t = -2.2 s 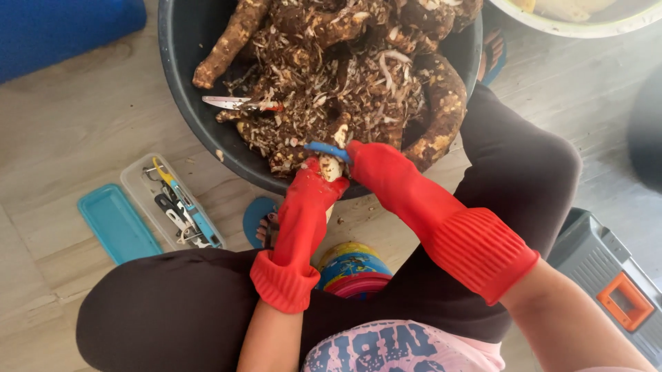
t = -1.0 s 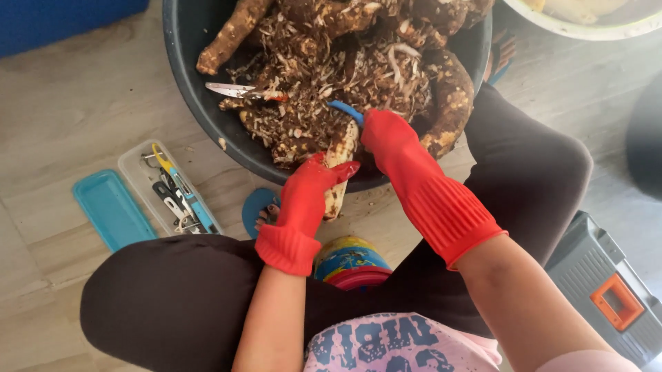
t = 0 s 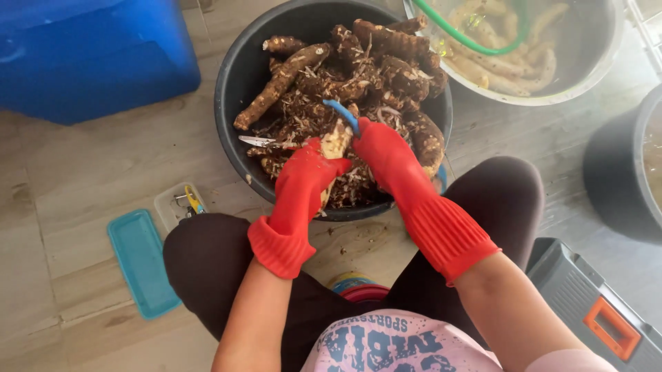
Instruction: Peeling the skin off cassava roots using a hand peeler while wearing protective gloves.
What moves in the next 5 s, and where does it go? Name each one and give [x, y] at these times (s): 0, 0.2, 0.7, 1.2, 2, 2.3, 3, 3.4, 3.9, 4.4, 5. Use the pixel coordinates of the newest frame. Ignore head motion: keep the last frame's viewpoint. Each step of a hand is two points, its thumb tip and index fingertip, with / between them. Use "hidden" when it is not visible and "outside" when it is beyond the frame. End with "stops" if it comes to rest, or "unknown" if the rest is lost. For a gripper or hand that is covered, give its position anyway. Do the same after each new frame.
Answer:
blue hand peeler: [345, 113] [341, 148] [350, 158] [365, 129] [345, 123] [354, 115] [340, 120] [342, 116] [344, 113] [344, 114] [337, 106]
partly peeled cassava root: [333, 151] [338, 160] [343, 176] [345, 171] [335, 129] [327, 134] [324, 140] [325, 140] [329, 144] stops
left hand: [347, 169]/[323, 145] [349, 175]/[311, 147] [340, 199]/[335, 177] [354, 187]/[333, 180] [357, 127]/[315, 120] [346, 123]/[306, 128] [345, 138]/[304, 139] [348, 146]/[303, 137] [351, 139]/[299, 140] [349, 146]/[306, 140] [346, 149]/[312, 137]
right hand: [355, 139]/[361, 136] [353, 173]/[360, 167] [362, 183]/[366, 175] [367, 155]/[370, 154] [359, 137]/[365, 136] [358, 134]/[369, 131] [363, 172]/[367, 157] [345, 157]/[362, 157] [345, 134]/[357, 151] [343, 129]/[353, 147] [352, 124]/[364, 121]

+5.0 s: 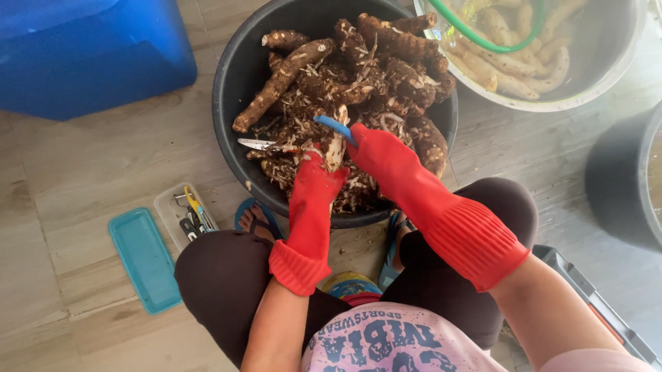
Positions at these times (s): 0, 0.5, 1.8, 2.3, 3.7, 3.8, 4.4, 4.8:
blue hand peeler: [338, 126] [351, 117] [372, 76] [358, 125] [358, 121] [356, 124] [355, 116] [355, 118]
partly peeled cassava root: [333, 158] [334, 162] [345, 161] [345, 160] [347, 164] [347, 163] [342, 159] [340, 157]
left hand: [347, 164]/[313, 148] [347, 173]/[328, 162] [368, 176]/[348, 148] [361, 163]/[339, 149] [354, 177]/[330, 148] [352, 179]/[328, 150] [349, 175]/[325, 149] [354, 170]/[327, 146]
right hand: [354, 146]/[366, 141] [359, 176]/[366, 170] [355, 104]/[373, 119] [369, 149]/[376, 142] [374, 141]/[370, 131] [374, 146]/[372, 135] [368, 143]/[371, 133] [365, 148]/[370, 140]

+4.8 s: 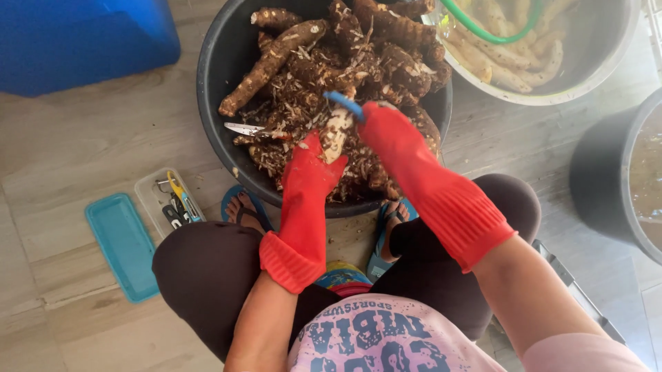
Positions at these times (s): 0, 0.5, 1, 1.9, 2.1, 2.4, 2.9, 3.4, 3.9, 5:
blue hand peeler: [349, 104] [356, 96] [353, 99] [345, 117] [335, 136] [343, 124] [337, 139] [356, 109] [341, 149] [355, 109]
left hand: [346, 158]/[318, 133] [355, 160]/[322, 135] [345, 164]/[316, 133] [345, 157]/[312, 141] [343, 159]/[309, 143] [344, 154]/[311, 147] [346, 159]/[310, 144] [352, 176]/[322, 148] [348, 169]/[327, 154] [341, 173]/[331, 155]
right hand: [358, 136]/[363, 127] [367, 123]/[376, 116] [369, 120]/[379, 114] [351, 141]/[358, 136] [348, 147]/[357, 141] [370, 162]/[365, 148] [380, 147]/[380, 147] [357, 137]/[367, 134] [354, 164]/[360, 160] [357, 131]/[364, 135]

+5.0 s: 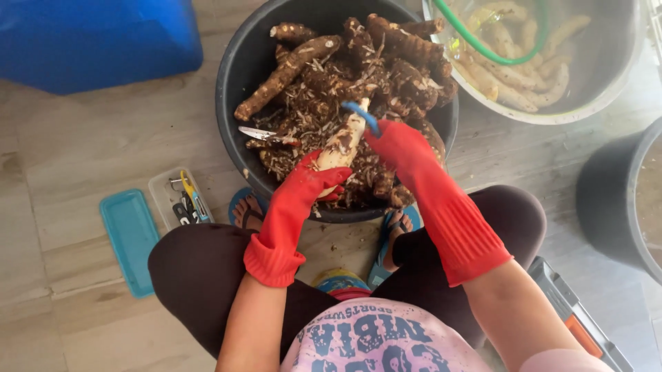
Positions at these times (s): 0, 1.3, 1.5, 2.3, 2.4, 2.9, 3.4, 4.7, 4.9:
blue hand peeler: [365, 115] [362, 133] [339, 164] [340, 149] [342, 152] [341, 151] [338, 157] [377, 106] [376, 91]
partly peeled cassava root: [341, 149] [348, 155] [340, 162] [326, 167] [330, 172] [327, 170] [325, 178] [342, 161] [345, 168]
left hand: [348, 173]/[340, 157] [359, 176]/[329, 149] [353, 180]/[329, 162] [339, 182]/[317, 162] [341, 187]/[321, 167] [338, 185]/[320, 170] [329, 194]/[307, 187] [345, 195]/[322, 170] [367, 178]/[358, 167]
right hand: [366, 135]/[372, 140] [366, 161]/[368, 157] [349, 181]/[351, 175] [344, 166]/[347, 162] [344, 167]/[348, 165] [344, 170]/[352, 169] [343, 181]/[347, 180] [351, 106]/[351, 107] [351, 95]/[350, 100]

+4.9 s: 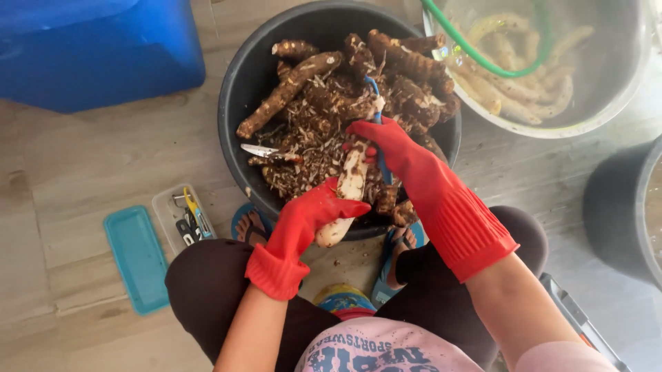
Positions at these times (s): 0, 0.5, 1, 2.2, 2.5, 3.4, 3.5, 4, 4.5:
blue hand peeler: [378, 116] [381, 85] [375, 89] [366, 91] [386, 68] [341, 114] [335, 121] [391, 78] [371, 55]
partly peeled cassava root: [348, 193] [347, 140] [350, 137] [346, 135] [351, 129] [337, 140] [335, 136] [348, 134] [342, 138]
left hand: [369, 206]/[361, 192] [365, 150]/[349, 143] [369, 144]/[345, 134] [359, 150]/[328, 128] [362, 154]/[340, 130] [346, 156]/[328, 135] [343, 159]/[327, 134] [365, 148]/[334, 124] [371, 125]/[350, 121]
right hand: [352, 121]/[352, 125] [384, 111]/[397, 113] [376, 121]/[380, 121] [382, 119]/[391, 114] [385, 100]/[384, 98] [368, 125]/[373, 128] [373, 122]/[376, 124] [371, 84]/[371, 87] [354, 83]/[349, 72]

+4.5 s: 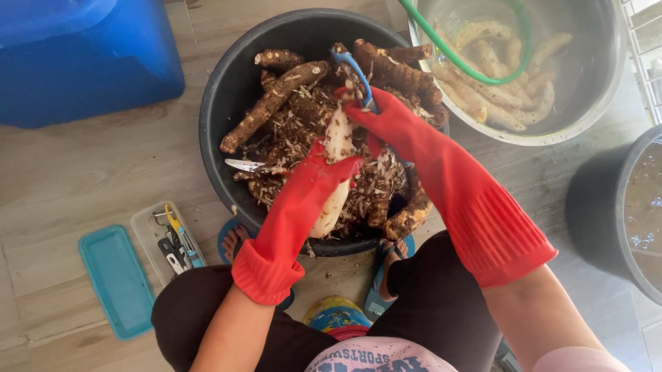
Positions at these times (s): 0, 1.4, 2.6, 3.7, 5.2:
blue hand peeler: [363, 81] [352, 109] [327, 139] [368, 102] [332, 156]
partly peeled cassava root: [335, 168] [325, 159] [300, 176] [327, 153] [324, 180]
left hand: [367, 160]/[342, 149] [347, 162]/[320, 145] [324, 157]/[312, 145] [341, 155]/[323, 130] [339, 181]/[325, 171]
right hand: [345, 110]/[340, 97] [349, 139]/[353, 138] [379, 171]/[369, 164] [372, 132]/[377, 137] [340, 181]/[346, 171]

